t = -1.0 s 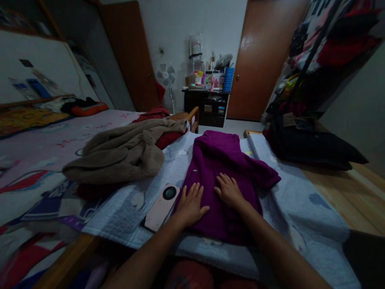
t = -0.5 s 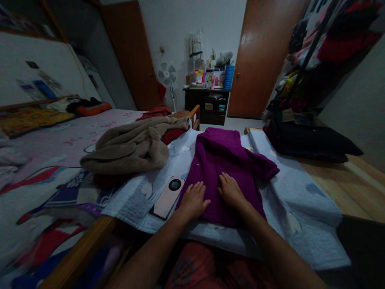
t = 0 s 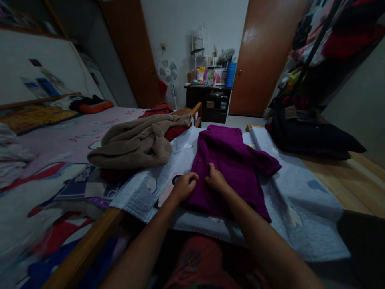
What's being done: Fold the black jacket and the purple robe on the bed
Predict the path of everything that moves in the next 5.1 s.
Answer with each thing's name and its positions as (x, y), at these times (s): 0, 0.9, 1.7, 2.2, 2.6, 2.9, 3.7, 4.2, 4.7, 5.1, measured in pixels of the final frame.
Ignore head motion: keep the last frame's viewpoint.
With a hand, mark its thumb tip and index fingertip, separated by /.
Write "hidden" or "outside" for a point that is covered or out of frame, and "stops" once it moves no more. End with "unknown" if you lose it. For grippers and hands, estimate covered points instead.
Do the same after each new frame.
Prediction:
left hand: (195, 180)/(200, 181) (203, 189)/(204, 185) (220, 197)/(222, 187) (232, 180)/(234, 180) (237, 182)/(240, 174) (230, 185)/(235, 179) (238, 185)/(235, 172) (224, 179)/(226, 169) (226, 186)/(225, 173) (227, 186)/(224, 174)
right hand: (208, 178)/(209, 164) (212, 192)/(206, 188) (242, 199)/(234, 186) (251, 183)/(247, 177) (253, 179)/(250, 175) (239, 194)/(234, 189) (255, 177)/(252, 171) (234, 178)/(233, 168) (228, 183)/(228, 172) (228, 183)/(228, 172)

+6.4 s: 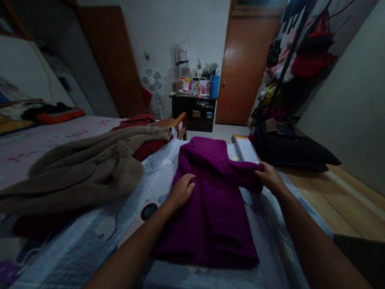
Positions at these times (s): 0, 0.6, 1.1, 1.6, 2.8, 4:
purple fleece robe: (209, 190) (210, 187) (211, 185) (208, 182) (207, 179) (204, 174)
left hand: (194, 184)/(198, 177) (199, 178)/(195, 167) (198, 178)/(194, 167) (191, 157)/(192, 156) (197, 158)/(196, 153) (197, 160)/(200, 156)
right hand: (254, 171)/(254, 170) (240, 156)/(240, 152) (220, 156)/(221, 155) (219, 148)/(217, 144) (208, 153)/(207, 150) (191, 135)/(193, 135)

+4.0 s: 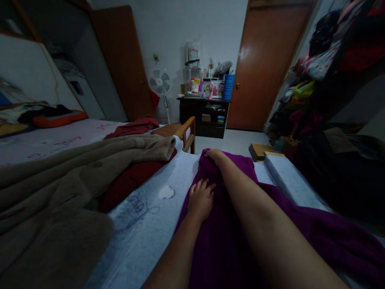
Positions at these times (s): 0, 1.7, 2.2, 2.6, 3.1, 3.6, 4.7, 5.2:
purple fleece robe: (224, 222) hidden (225, 225) (225, 227) (225, 227) (225, 227) (235, 250) (233, 251)
left hand: (212, 193)/(216, 185) (211, 191)/(208, 179) (211, 192)/(206, 179) (210, 192)/(204, 180) (210, 191)/(204, 180) (210, 191)/(206, 179) (213, 196)/(215, 182) (213, 196)/(216, 184)

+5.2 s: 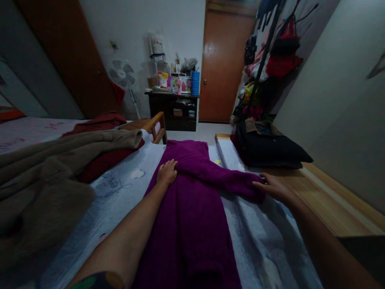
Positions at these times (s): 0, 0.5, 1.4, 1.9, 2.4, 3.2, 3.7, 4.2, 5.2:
left hand: (175, 170)/(177, 162) (175, 170)/(178, 164) (176, 170)/(179, 164) (178, 171)/(181, 162) (176, 167)/(180, 162) (180, 170)/(183, 167) (177, 171)/(179, 166) (177, 170)/(181, 167) (181, 170)/(184, 168)
right hand: (252, 180)/(257, 179) (257, 184)/(258, 185) (257, 186)/(258, 187) (259, 182)/(263, 177) (266, 180)/(263, 181) (213, 165)/(215, 166) (219, 160)/(222, 161) (219, 162)/(222, 163) (201, 150)/(203, 151)

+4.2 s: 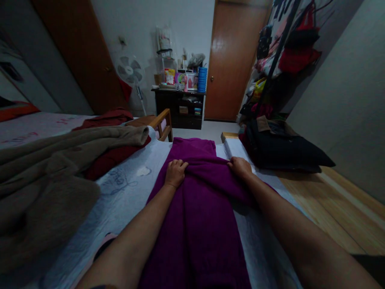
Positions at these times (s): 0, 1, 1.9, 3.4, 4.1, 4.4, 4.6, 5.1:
purple fleece robe: (196, 200) (196, 195) (196, 199) (195, 211) (196, 220) (193, 229) (192, 216) (191, 216)
left hand: (184, 169)/(188, 166) (188, 169)/(191, 168) (191, 170)/(189, 170) (253, 207)/(245, 189) (182, 182)/(180, 171) unknown
right hand: (228, 163)/(231, 163) (208, 149)/(210, 150) (230, 170)/(232, 167) (274, 208)/(273, 201) (266, 201)/(266, 191) (234, 228)/(233, 212) (205, 245)/(200, 224) (176, 281)/(168, 269)

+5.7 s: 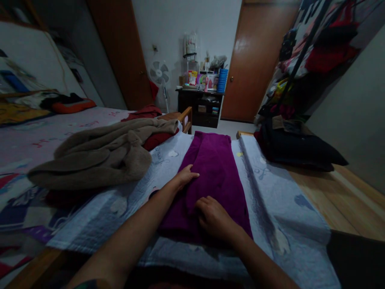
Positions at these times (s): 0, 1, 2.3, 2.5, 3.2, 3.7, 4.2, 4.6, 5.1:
left hand: (200, 176)/(199, 168) (195, 195)/(197, 176) (194, 178)/(197, 171) (194, 176)/(200, 168) (186, 182)/(190, 173) (187, 184)/(190, 176) (185, 185)/(187, 175) (192, 190)/(195, 181) (196, 194)/(195, 181)
right hand: (202, 217)/(196, 215) (210, 197)/(212, 182) (217, 172)/(218, 165) (215, 174)/(219, 165) (213, 176)/(217, 165) (212, 177)/(215, 168) (211, 178)/(215, 166) (210, 178)/(215, 169) (201, 181)/(207, 170)

